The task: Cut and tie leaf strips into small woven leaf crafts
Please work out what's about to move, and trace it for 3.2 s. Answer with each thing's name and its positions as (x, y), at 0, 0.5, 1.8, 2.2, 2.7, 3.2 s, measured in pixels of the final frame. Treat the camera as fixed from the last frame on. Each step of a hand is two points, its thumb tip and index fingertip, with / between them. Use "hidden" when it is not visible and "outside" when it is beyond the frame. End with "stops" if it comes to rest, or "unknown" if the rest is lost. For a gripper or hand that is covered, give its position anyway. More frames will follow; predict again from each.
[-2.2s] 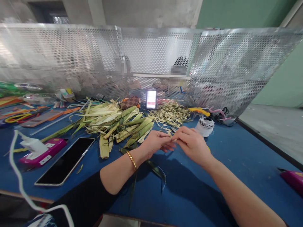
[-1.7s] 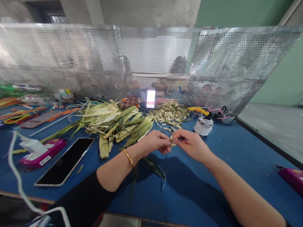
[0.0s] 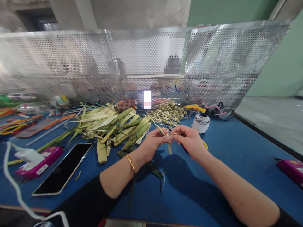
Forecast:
small knotted leaf-strip craft: (169, 137) (168, 136) (168, 138) (166, 137) (161, 134) (159, 132)
scissors with red and yellow handles: (203, 144) (203, 144) (203, 144) (203, 144) (184, 138) (184, 142)
left hand: (175, 137)/(169, 136) (172, 136)/(170, 137) (171, 135)/(170, 140) (169, 135)/(167, 141) (164, 132)/(163, 137) (162, 129)/(160, 133)
right hand: (171, 135)/(172, 135) (171, 133)/(170, 133) (172, 135)/(172, 140) (171, 135)/(170, 139) (180, 134)/(183, 135) (196, 151)/(188, 143)

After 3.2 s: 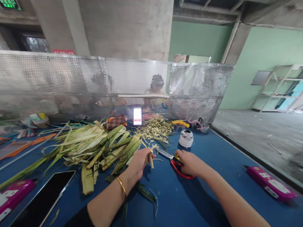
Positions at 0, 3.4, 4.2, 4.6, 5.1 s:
scissors with red and yellow handles: (174, 160) (177, 165) (176, 164) (184, 162) (182, 160)
left hand: (154, 148)/(153, 153) (153, 153)/(154, 156) (147, 148)/(148, 150) stops

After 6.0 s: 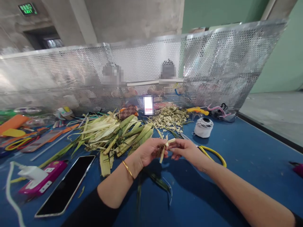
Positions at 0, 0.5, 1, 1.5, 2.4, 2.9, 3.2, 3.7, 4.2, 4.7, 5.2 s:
small knotted leaf-strip craft: (166, 145) (169, 146) (169, 148) (171, 145) (168, 142) (173, 146) (169, 142) (174, 148) (169, 142) (177, 162) (171, 161)
left hand: (167, 143)/(168, 148) (170, 143)/(169, 149) (172, 145)/(169, 150) (172, 143)/(172, 146) (169, 141)/(168, 146) (175, 148)/(174, 152) (170, 142)/(169, 147) (177, 153)/(174, 158) (171, 144)/(169, 149) (179, 166)/(172, 162) (166, 157)/(168, 157)
right hand: (167, 151)/(164, 148) (172, 144)/(177, 149) (176, 144)/(176, 149) (173, 144)/(176, 150) (174, 149)/(175, 156) (175, 143)/(178, 149) (173, 148)/(176, 156) (176, 145)/(179, 151) (173, 147)/(178, 154) (176, 155)/(177, 157) (176, 162)/(175, 161)

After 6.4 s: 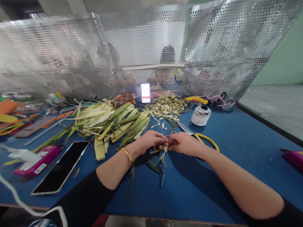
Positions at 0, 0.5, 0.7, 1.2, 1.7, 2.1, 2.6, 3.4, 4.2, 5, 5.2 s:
right hand: (170, 147)/(172, 148) (168, 134)/(165, 136) (171, 140)/(169, 140) (169, 144)/(171, 146) (169, 146)/(171, 148) (170, 145)/(169, 145) (170, 144)/(172, 145) (170, 143)/(166, 135) (169, 142)/(166, 138) (168, 140)/(169, 143) (167, 140)/(169, 143)

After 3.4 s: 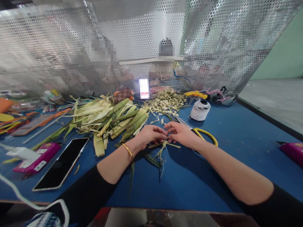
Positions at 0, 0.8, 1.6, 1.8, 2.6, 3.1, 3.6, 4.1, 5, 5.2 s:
small knotted leaf-strip craft: (165, 143) (165, 143) (165, 141) (165, 142) (167, 142) (168, 140) (168, 139) (166, 138) (161, 135) (161, 136)
left hand: (168, 138)/(166, 136) (162, 137)/(166, 136) (164, 136)/(167, 135) (163, 135)/(166, 135) (166, 133)/(167, 135) (166, 131)/(167, 134) (166, 132)/(166, 134) (165, 131)/(165, 134) (156, 130)/(157, 133) (157, 129)/(158, 132)
right hand: (169, 138)/(165, 130) (168, 137)/(165, 134) (167, 135)/(168, 138) (167, 135)/(168, 138) (166, 138)/(165, 137) (167, 136)/(166, 137) (167, 134)/(166, 135) (168, 132)/(167, 133) (170, 131)/(171, 134) (168, 133)/(168, 135)

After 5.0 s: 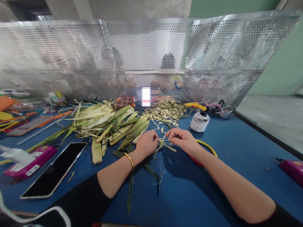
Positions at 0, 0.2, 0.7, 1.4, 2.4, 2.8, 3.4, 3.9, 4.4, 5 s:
small knotted leaf-strip craft: (161, 144) (161, 145) (163, 146) (162, 150) stops
left hand: (156, 139)/(157, 142) (157, 137)/(158, 141) (161, 137)/(162, 141) (166, 141)/(163, 142) (165, 142)/(165, 143) (168, 144)/(166, 146) (167, 143)/(162, 139) (167, 142)/(164, 138) (168, 144)/(164, 140) (167, 144)/(162, 141)
right hand: (170, 141)/(171, 144) (168, 143)/(168, 144) (168, 142)/(169, 144) (169, 142)/(169, 142) (167, 140)/(167, 142) (167, 140)/(167, 142) (167, 137)/(168, 138) (162, 143)/(164, 142) (163, 140)/(167, 143) (164, 141)/(167, 143)

